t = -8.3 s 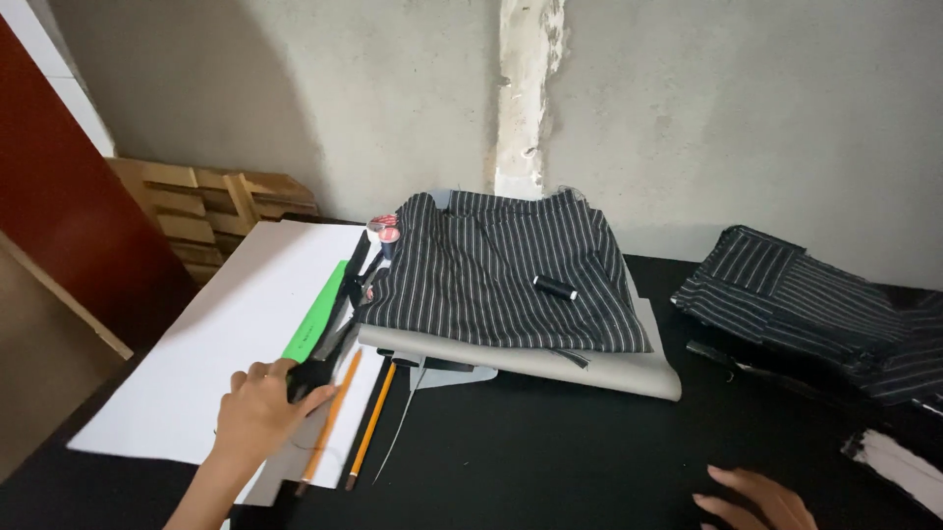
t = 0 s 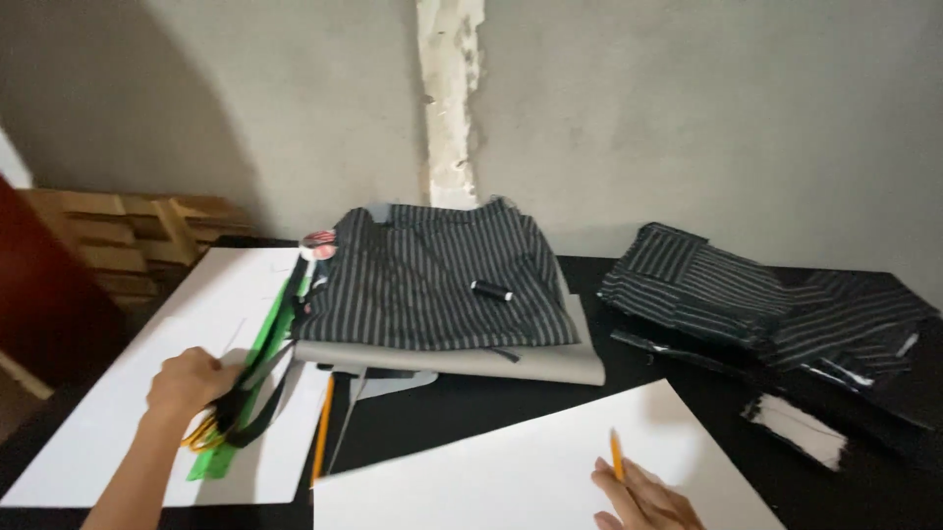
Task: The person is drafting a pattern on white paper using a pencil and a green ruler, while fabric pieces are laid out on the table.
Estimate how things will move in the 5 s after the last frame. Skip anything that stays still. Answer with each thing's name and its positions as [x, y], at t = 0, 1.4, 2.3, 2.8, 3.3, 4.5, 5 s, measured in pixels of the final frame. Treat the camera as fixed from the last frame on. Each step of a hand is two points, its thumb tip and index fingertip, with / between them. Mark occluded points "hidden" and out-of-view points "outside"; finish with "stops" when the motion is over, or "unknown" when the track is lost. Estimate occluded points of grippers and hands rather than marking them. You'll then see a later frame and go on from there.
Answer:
green ruler: [248, 383] [98, 458] outside outside stops
yellow pencil: [617, 462] [610, 487] [769, 353] [667, 445] [651, 450] stops
left hand: [243, 367]/[220, 382] [99, 350]/[109, 341] outside outside/[542, 502] outside/[522, 502] outside/[519, 494] outside/[517, 494]
right hand: [600, 513]/[595, 472] outside/[567, 503] [750, 398]/[744, 386] [664, 479]/[651, 442] [735, 482]/[760, 431] [910, 471]/[922, 437] outside

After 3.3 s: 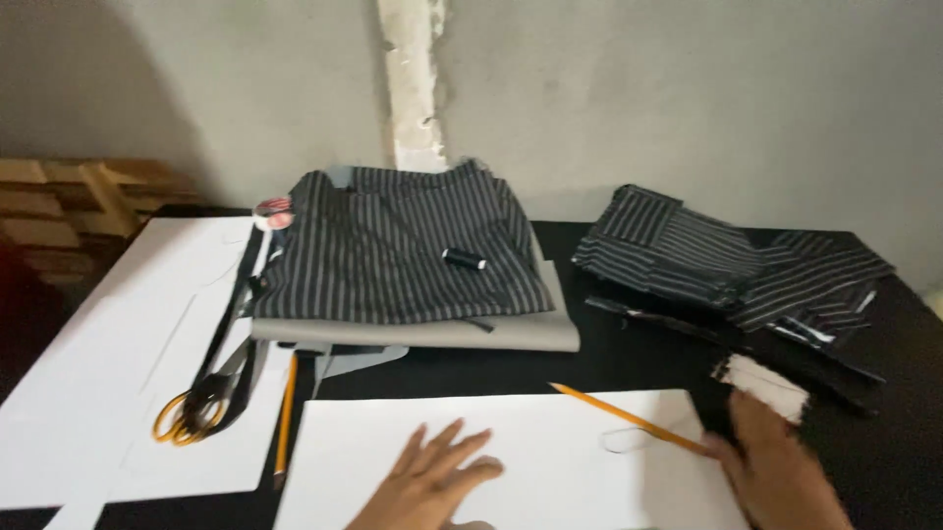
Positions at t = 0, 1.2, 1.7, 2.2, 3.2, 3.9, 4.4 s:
left hand: outside/[501, 473] [493, 525]/[498, 464] [495, 526]/[496, 464] [653, 360]/[650, 309] [188, 207]/[199, 235] [366, 259]/[368, 261] [414, 262]/[448, 192]
right hand: [707, 439]/[732, 389] [869, 421]/[883, 389] [936, 243]/outside [651, 230]/[650, 182] [731, 369]/[707, 386] [497, 267]/[477, 237] [588, 418]/[568, 378]

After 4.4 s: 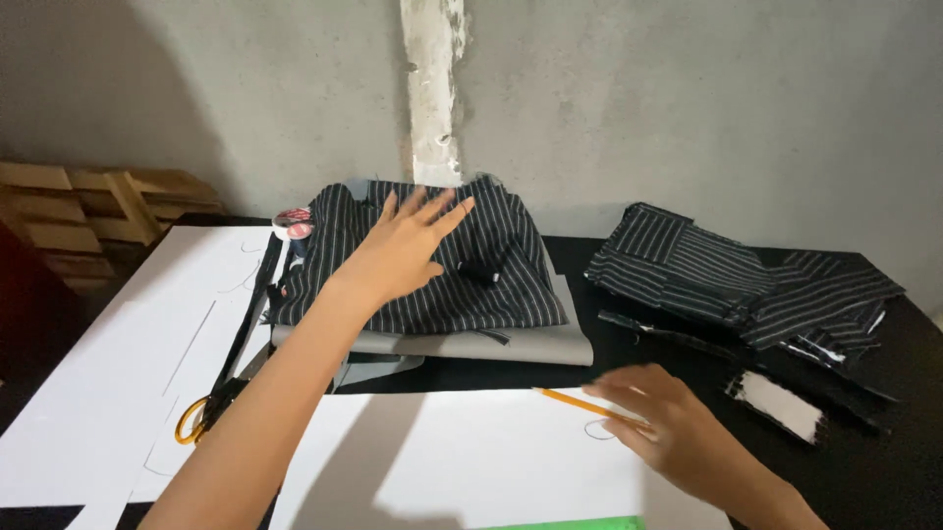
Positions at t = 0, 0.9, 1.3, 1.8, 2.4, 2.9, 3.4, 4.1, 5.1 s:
green ruler: [560, 524] [560, 524] [560, 524] [560, 524] [560, 524] [560, 524] [560, 524] outside outside
yellow pencil: [604, 412] [666, 392] [667, 387] [672, 384] [689, 375] [673, 413] [804, 376] [798, 382] [646, 518]
large white paper sheet: [494, 471] [494, 471] [494, 471] [494, 471] [494, 471] [494, 471] [494, 471] [494, 471] [578, 478]
short looped black thread: [600, 430] [600, 430] [600, 430] [600, 430] [600, 430] [648, 422] hidden hidden [809, 405]
left hand: [436, 274]/[471, 206] [501, 499]/[527, 464] [469, 448]/[476, 423] [473, 410]/[461, 397] [413, 201]/[419, 194] [524, 511]/[535, 487] [521, 496]/[526, 491] outside [503, 463]/[491, 389]
right hand: [605, 432]/[586, 391] [667, 401]/[667, 392] [672, 400]/[666, 389] [673, 396]/[670, 385] [695, 388]/[690, 377] [659, 428]/[661, 416] [815, 403]/[821, 402] [755, 398]/[789, 379] outside

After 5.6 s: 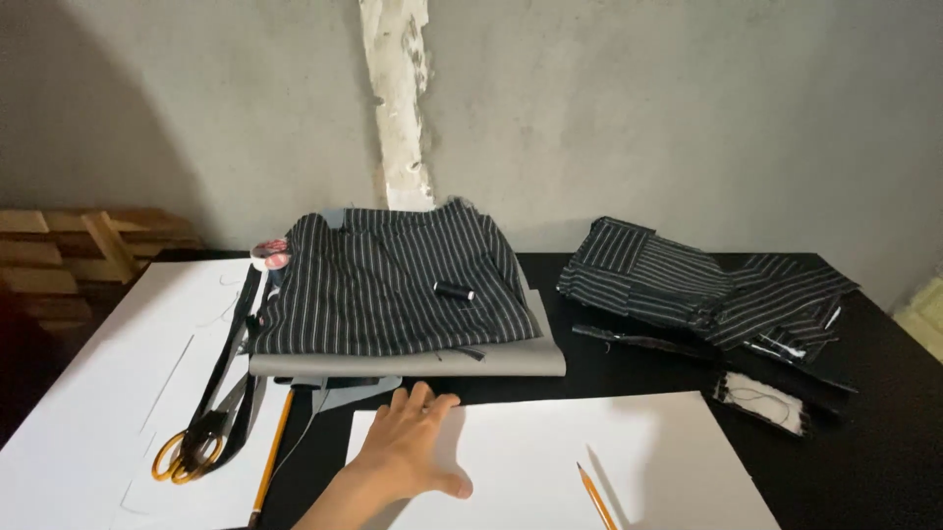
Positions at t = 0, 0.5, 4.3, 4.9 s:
large white paper sheet: [548, 474] [538, 473] [520, 492] [520, 492]
left hand: [465, 495]/[454, 404] [457, 478]/[437, 434] outside/[506, 486] [453, 529]/[461, 449]

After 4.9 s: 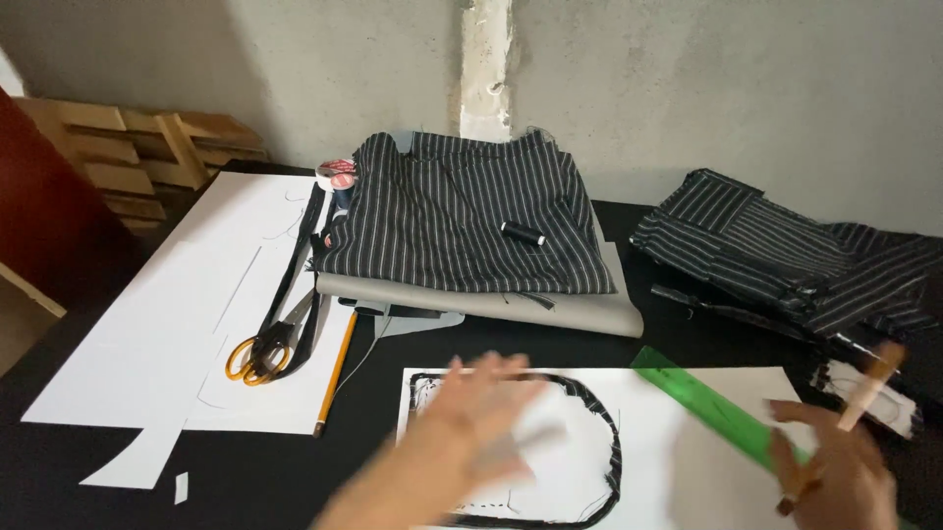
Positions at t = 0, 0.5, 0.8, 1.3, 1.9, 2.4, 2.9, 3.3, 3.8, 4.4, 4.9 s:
yellow pencil: [843, 424] [640, 424] [640, 424] [603, 430] [599, 432] [597, 436] [600, 438] [604, 446] [608, 451] [545, 506] [486, 483]
white fabric pocket piece with striped edging: [516, 449] [500, 445] [505, 441] [503, 428] [496, 437] [495, 436] [495, 437] [499, 441] [498, 441] stops
left hand: [522, 472]/[537, 395] [399, 457]/[368, 440] [415, 440]/[375, 440] [454, 449]/[426, 417] [518, 497]/[486, 428] [506, 485]/[490, 431] outside/[520, 440] [462, 455]/[489, 424] [450, 474]/[482, 421] [428, 489]/[481, 423] [422, 484]/[481, 423]
right hand: [777, 439]/[771, 414] [599, 454]/[592, 424] [599, 454]/[592, 422] [577, 465]/[587, 475] [556, 493]/[569, 465] [557, 497]/[561, 460] [562, 496]/[561, 455] [566, 504]/[565, 457] [567, 511]/[565, 457] [473, 511]/[497, 511] [404, 492]/[449, 499]

